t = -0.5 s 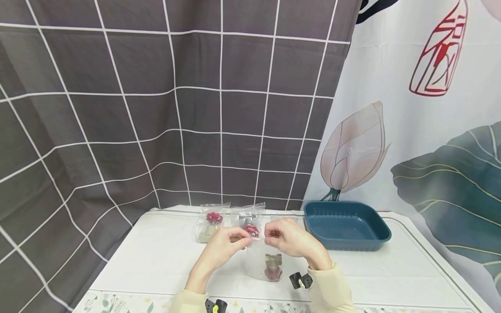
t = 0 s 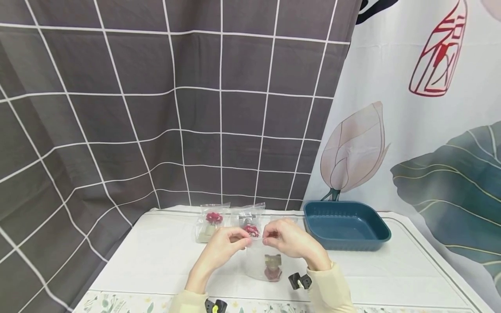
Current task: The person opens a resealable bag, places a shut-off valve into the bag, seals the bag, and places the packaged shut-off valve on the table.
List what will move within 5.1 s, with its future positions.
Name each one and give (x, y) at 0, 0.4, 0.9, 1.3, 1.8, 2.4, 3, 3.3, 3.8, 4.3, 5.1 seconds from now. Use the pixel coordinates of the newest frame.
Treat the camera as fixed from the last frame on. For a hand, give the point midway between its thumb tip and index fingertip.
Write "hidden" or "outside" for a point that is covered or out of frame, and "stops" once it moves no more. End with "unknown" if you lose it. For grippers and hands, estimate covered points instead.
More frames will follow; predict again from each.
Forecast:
right hand: (267, 245) (273, 246) (273, 247) (277, 248) (276, 245) (272, 245) (272, 244) (276, 245) (277, 246) (281, 246) (283, 245)

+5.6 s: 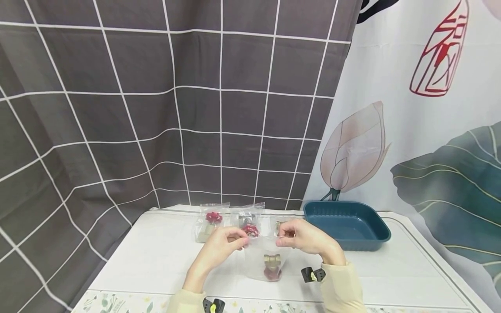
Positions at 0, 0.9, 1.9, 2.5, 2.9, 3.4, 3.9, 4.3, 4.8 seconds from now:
clear resealable bag containing a red-handled brass valve: (267, 260) (267, 260) (267, 260) (268, 259) (269, 261) (272, 264) (262, 263) (224, 253) (185, 231)
left hand: (250, 242) (249, 241) (250, 240) (251, 239) (256, 245) (264, 261) (257, 255) (220, 240) (181, 220)
right hand: (284, 246) (285, 244) (290, 245) (290, 241) (289, 245) (286, 262) (272, 258) (234, 244) (197, 222)

